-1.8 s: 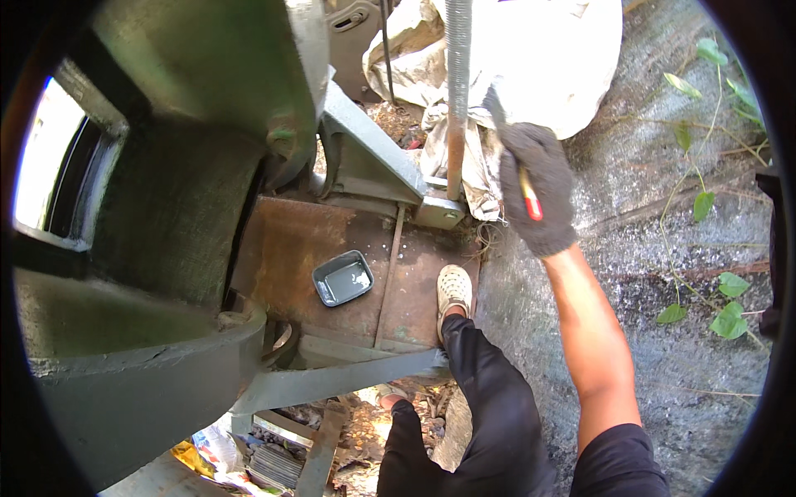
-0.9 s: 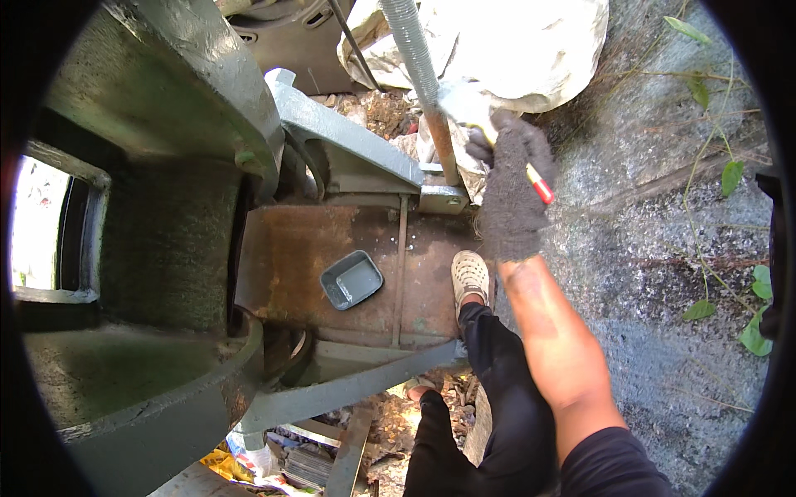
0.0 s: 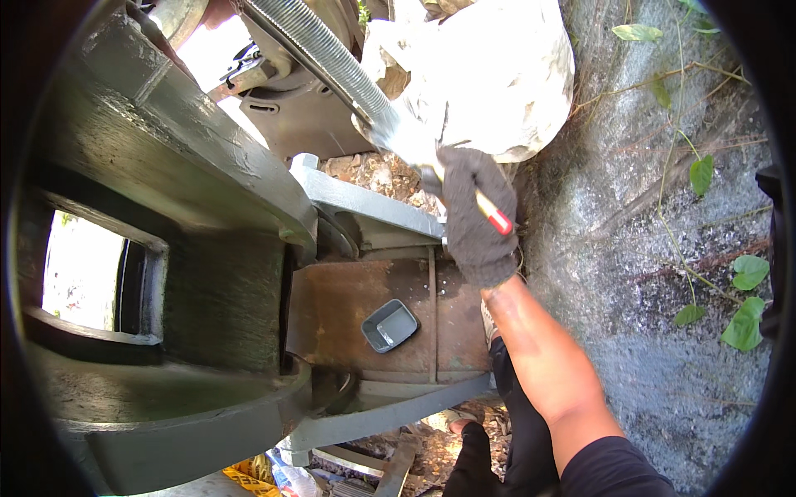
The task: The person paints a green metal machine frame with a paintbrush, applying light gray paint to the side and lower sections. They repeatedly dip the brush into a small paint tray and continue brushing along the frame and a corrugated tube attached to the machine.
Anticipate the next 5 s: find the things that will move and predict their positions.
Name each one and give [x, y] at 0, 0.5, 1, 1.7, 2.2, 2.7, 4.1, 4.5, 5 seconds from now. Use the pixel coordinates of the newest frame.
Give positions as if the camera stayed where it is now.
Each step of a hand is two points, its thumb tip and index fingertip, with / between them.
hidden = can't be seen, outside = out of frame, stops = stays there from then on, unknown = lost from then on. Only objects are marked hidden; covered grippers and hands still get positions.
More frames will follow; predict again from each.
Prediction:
paintbrush with red-tipped wooden handle: [440, 171] [440, 186] [423, 188] [454, 208] [447, 226] [438, 246] [441, 251] [447, 249] [464, 247]
right hand: [449, 171]/[440, 159] [440, 186]/[436, 170] [415, 191]/[411, 169] [455, 208]/[451, 195] [449, 227]/[446, 216] [441, 241]/[437, 228] [442, 250]/[439, 240] [451, 244]/[447, 235] [467, 242]/[462, 232]

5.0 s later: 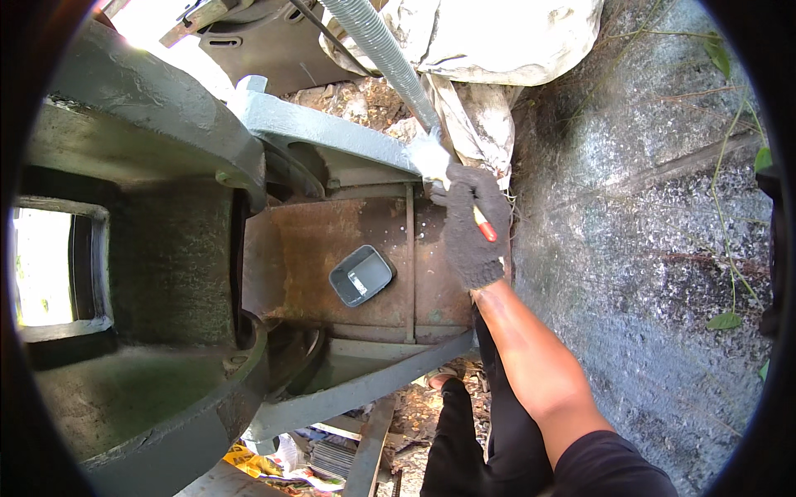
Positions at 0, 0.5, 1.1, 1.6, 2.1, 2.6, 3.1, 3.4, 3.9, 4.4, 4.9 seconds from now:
paintbrush with red-tipped wooden handle: [453, 188] [465, 180] [389, 275] [400, 317] [379, 296] [367, 301] [359, 276] [359, 280] [363, 289] stops
large white woven sack: [498, 45] [498, 45] [498, 45] [498, 45] [498, 45] [511, 59] [525, 79] [529, 86] [512, 66] [523, 89] [522, 85]
right hand: [457, 182]/[451, 169] [466, 183]/[462, 170] [384, 299]/[377, 274] [424, 361]/[393, 337] [494, 197]/[481, 175] [490, 116]/[473, 103] [484, 115]/[470, 98] [492, 118]/[480, 103] [477, 162]/[461, 145] [490, 145]/[488, 131] [489, 147]/[492, 136]

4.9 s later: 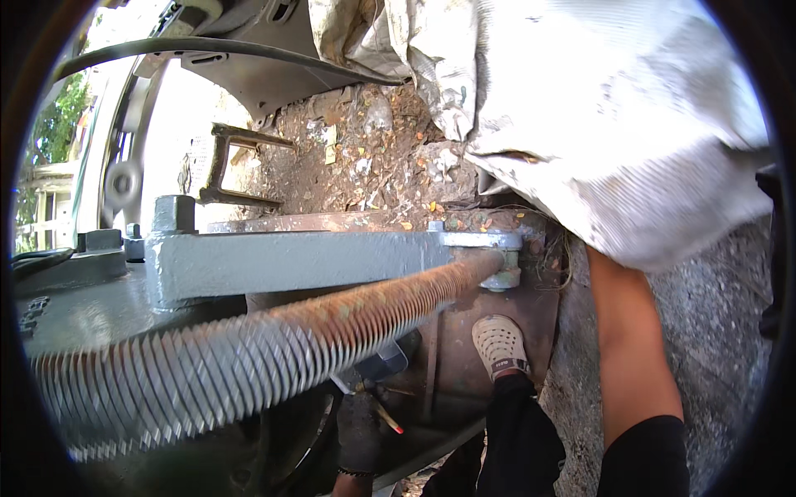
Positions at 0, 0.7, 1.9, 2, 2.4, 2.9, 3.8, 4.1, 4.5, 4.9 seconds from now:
paintbrush with red-tipped wooden handle: [366, 391] [404, 426] [445, 418] [450, 421] [479, 346] [463, 361] [563, 332] [479, 357] [537, 339] [437, 363]
large white woven sack: [609, 130] [640, 305] stops
left hand: [377, 410]/[374, 399] [403, 431]/[422, 426] outside outside outside outside stops
right hand: [546, 195]/[550, 177] [445, 466]/[442, 429] [457, 426]/[449, 407] [465, 427]/[457, 407] [492, 359]/[486, 321] [465, 358]/[462, 331] [567, 346]/[566, 304] [480, 362]/[477, 331] [538, 348]/[540, 313] [442, 365]/[437, 337]

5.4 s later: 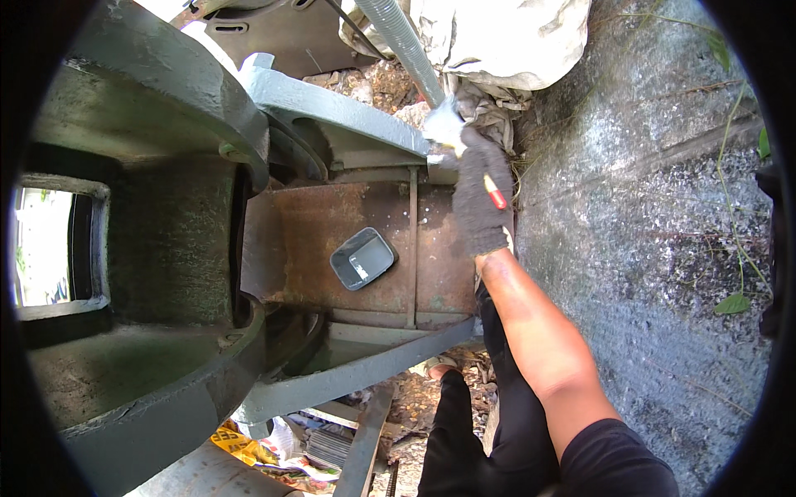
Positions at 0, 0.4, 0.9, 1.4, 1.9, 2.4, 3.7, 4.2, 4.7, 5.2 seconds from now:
paintbrush with red-tipped wooden handle: [465, 152] [485, 145] [463, 154] [500, 140] [500, 142] [486, 123] [490, 110] [480, 87] [507, 84] [486, 93]
right hand: [468, 153]/[461, 138] [495, 138]/[488, 130] [467, 156]/[460, 141] [511, 133]/[498, 126] [510, 137]/[497, 127] [511, 119]/[494, 113] [490, 88]/[479, 88] [502, 75]/[481, 70] [506, 77]/[489, 70] [496, 74]/[476, 74]

